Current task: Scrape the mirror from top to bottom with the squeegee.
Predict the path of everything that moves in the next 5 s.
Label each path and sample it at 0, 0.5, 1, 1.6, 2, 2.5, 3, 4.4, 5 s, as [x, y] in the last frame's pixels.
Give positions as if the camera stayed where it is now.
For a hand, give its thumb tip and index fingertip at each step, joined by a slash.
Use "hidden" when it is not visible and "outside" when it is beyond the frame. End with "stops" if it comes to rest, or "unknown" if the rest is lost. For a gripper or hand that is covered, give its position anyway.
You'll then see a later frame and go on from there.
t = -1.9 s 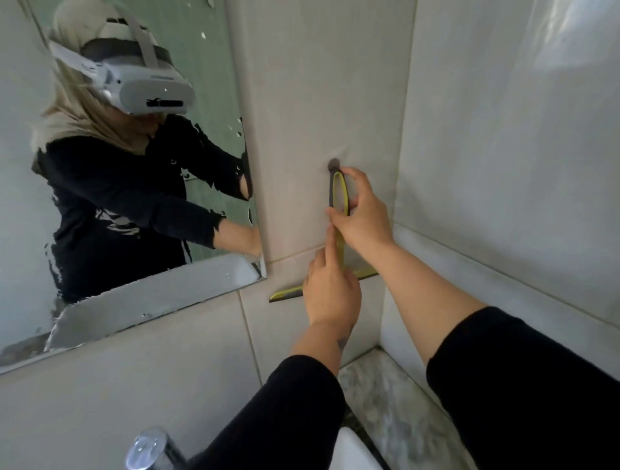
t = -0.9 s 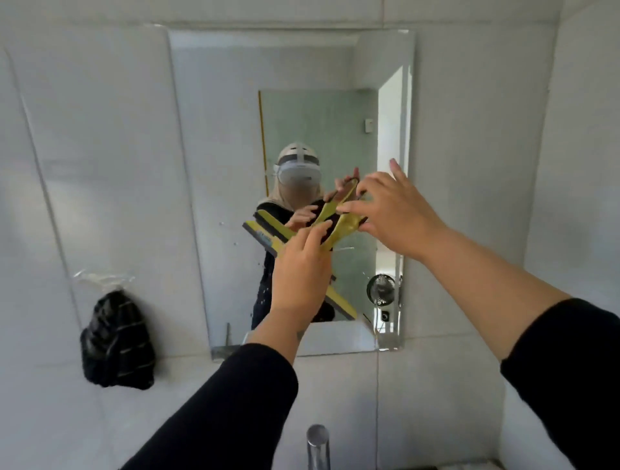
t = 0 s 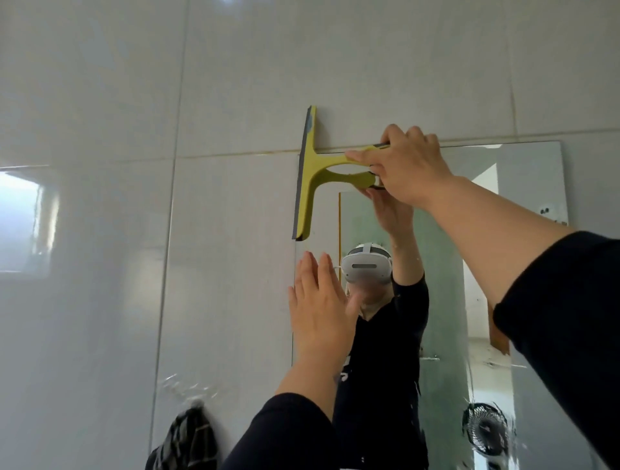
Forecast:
yellow-green squeegee: [327, 160] [367, 159] [468, 158] [532, 164] [569, 180] [495, 219] [377, 227] [533, 287] [386, 309]
left hand: [361, 283]/[320, 248] [373, 294]/[324, 252] [413, 296]/[374, 246] [412, 296]/[372, 247] [411, 297]/[371, 248] [378, 305]/[340, 260] [362, 315]/[310, 271] [368, 318]/[333, 267] [332, 346]/[292, 298]
right hand: [372, 155]/[345, 143] [416, 152]/[383, 137] [523, 172]/[487, 151] [572, 189]/[548, 163] [594, 216]/[579, 184] [474, 248]/[492, 219] [371, 260]/[377, 224] [529, 328]/[529, 289] [382, 351]/[385, 324]

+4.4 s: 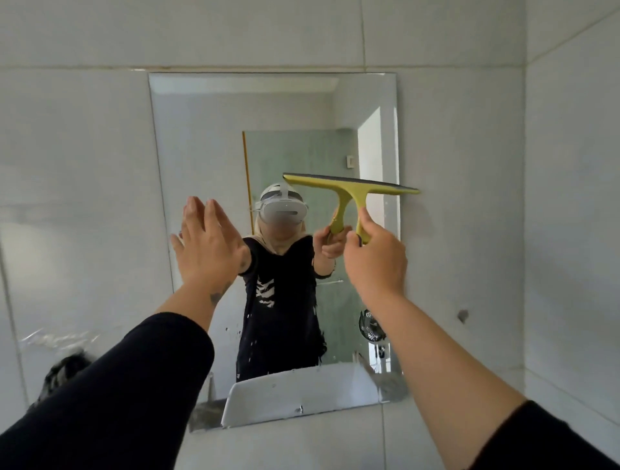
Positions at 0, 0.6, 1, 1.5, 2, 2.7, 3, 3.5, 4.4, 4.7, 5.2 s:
yellow-green squeegee: [359, 198] [248, 228] [255, 240] [326, 240] [358, 258] [270, 284] [244, 294] [290, 295] [349, 330] [293, 337] [241, 364]
left hand: [243, 243]/[204, 199] [209, 271]/[160, 232] [222, 283]/[183, 244] [260, 291]/[246, 247] [263, 292]/[246, 249] [213, 282]/[196, 249] [204, 298]/[186, 264] [255, 305]/[236, 274] [263, 309]/[248, 278] [229, 319]/[217, 282] [216, 346]/[202, 307]
right hand: [357, 230]/[360, 201] [246, 265]/[251, 244] [281, 269]/[261, 241] [351, 270]/[335, 240] [364, 295]/[362, 264] [272, 322]/[276, 287] [259, 336]/[247, 298] [324, 323]/[299, 296] [347, 364]/[353, 334] [287, 377]/[296, 341] [280, 403]/[253, 370]

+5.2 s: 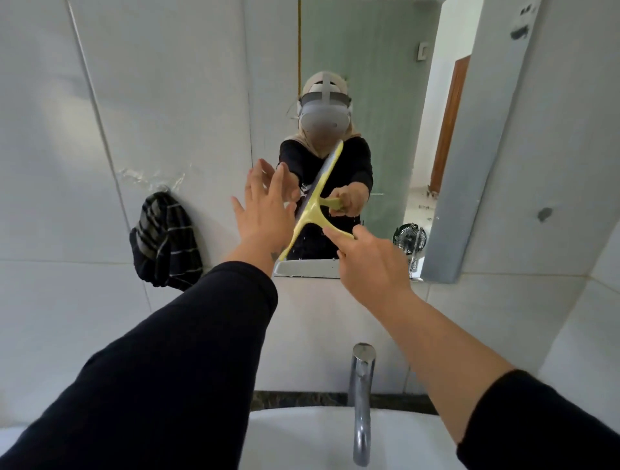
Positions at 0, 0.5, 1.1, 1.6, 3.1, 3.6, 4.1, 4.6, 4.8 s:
yellow-green squeegee: [316, 215] [409, 205] [451, 236] [383, 270] [448, 296] [463, 316] [529, 338] [526, 311] [529, 307]
left hand: [290, 200]/[278, 161] [340, 208]/[334, 165] [349, 211]/[343, 171] [299, 226]/[294, 189] [377, 280]/[374, 239] [394, 292]/[395, 248] [491, 294]/[494, 258] [479, 272]/[466, 239] [483, 273]/[473, 245]
right hand: [349, 254]/[327, 223] [425, 239]/[411, 210] [435, 269]/[442, 241] [363, 287]/[375, 261] [452, 321]/[450, 292] [463, 341]/[459, 314] [548, 351]/[525, 320] [558, 309]/outside [571, 280]/outside

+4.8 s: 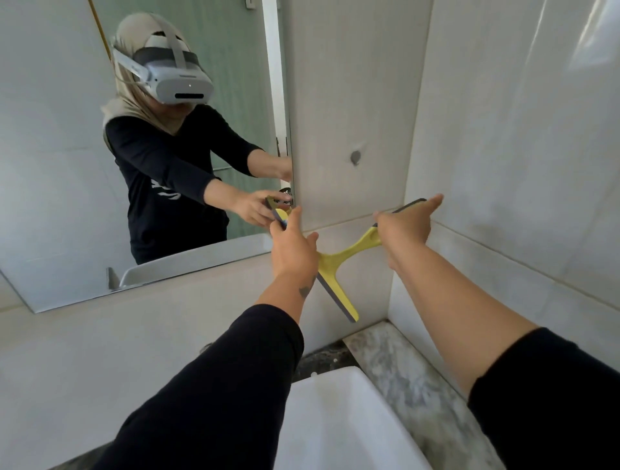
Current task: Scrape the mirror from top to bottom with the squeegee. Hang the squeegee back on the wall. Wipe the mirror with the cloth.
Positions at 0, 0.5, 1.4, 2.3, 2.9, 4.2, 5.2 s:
yellow-green squeegee: [341, 257] [344, 220] [361, 223] [327, 194] stops
left hand: [311, 230]/[298, 203] [350, 229]/[353, 197] [358, 247]/[358, 208] [83, 302]/[103, 285] outside outside outside
right hand: [378, 217]/[441, 194] [362, 166]/[388, 140] [347, 181]/[359, 158] [97, 261]/[103, 232] outside unknown

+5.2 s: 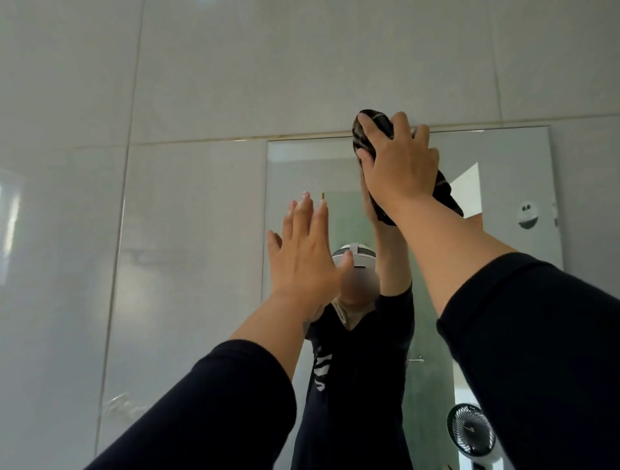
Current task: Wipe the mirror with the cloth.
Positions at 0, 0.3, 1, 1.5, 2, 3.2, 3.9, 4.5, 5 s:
black checked cloth: [397, 170] [467, 169] [475, 200] [318, 219] [409, 241] [344, 290] [386, 338] [557, 372] [435, 381]
left hand: [350, 247]/[321, 196] [362, 253]/[326, 200] [355, 245]/[325, 202] [270, 252]/[255, 216] [323, 288]/[307, 245] [278, 336]/[272, 305] [317, 418]/[327, 405] [344, 388]/[348, 365] [299, 361]/[300, 317]
right hand: [365, 146]/[369, 112] [436, 144]/[446, 111] [459, 169]/[482, 140] [277, 205]/[276, 172] [368, 229]/[368, 196] [311, 273]/[316, 233] [349, 326]/[344, 285] [533, 334]/[559, 297] [401, 362]/[416, 319]

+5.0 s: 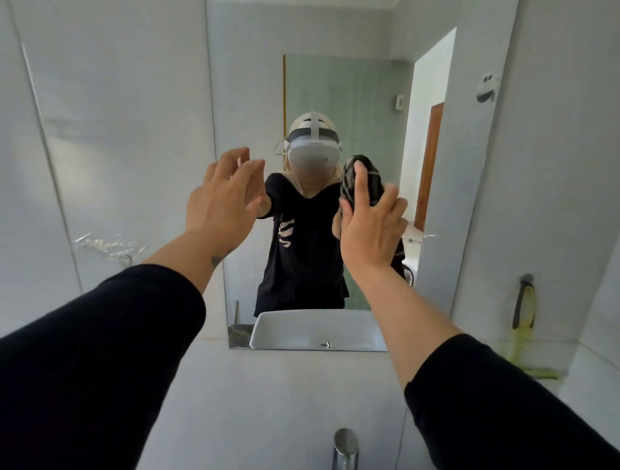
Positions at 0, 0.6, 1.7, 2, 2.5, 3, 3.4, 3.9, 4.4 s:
black checked cloth: [368, 208] [288, 258] [397, 285] [314, 286] [292, 309] [407, 316] [430, 343] [318, 341] [211, 348]
left hand: [256, 199]/[256, 161] [253, 200]/[249, 159] [281, 213]/[245, 162] [247, 236]/[224, 198] [236, 273]/[217, 238] [264, 291]/[231, 258] [263, 293]/[231, 259] [248, 292]/[229, 258] [161, 325]/[163, 306]
right hand: [344, 201]/[362, 165] [259, 269]/[246, 227] [385, 271]/[410, 245] [289, 275]/[297, 241] [267, 311]/[259, 279] [388, 309]/[404, 279] [420, 331]/[449, 311] [294, 337]/[303, 305] [189, 354]/[186, 318]

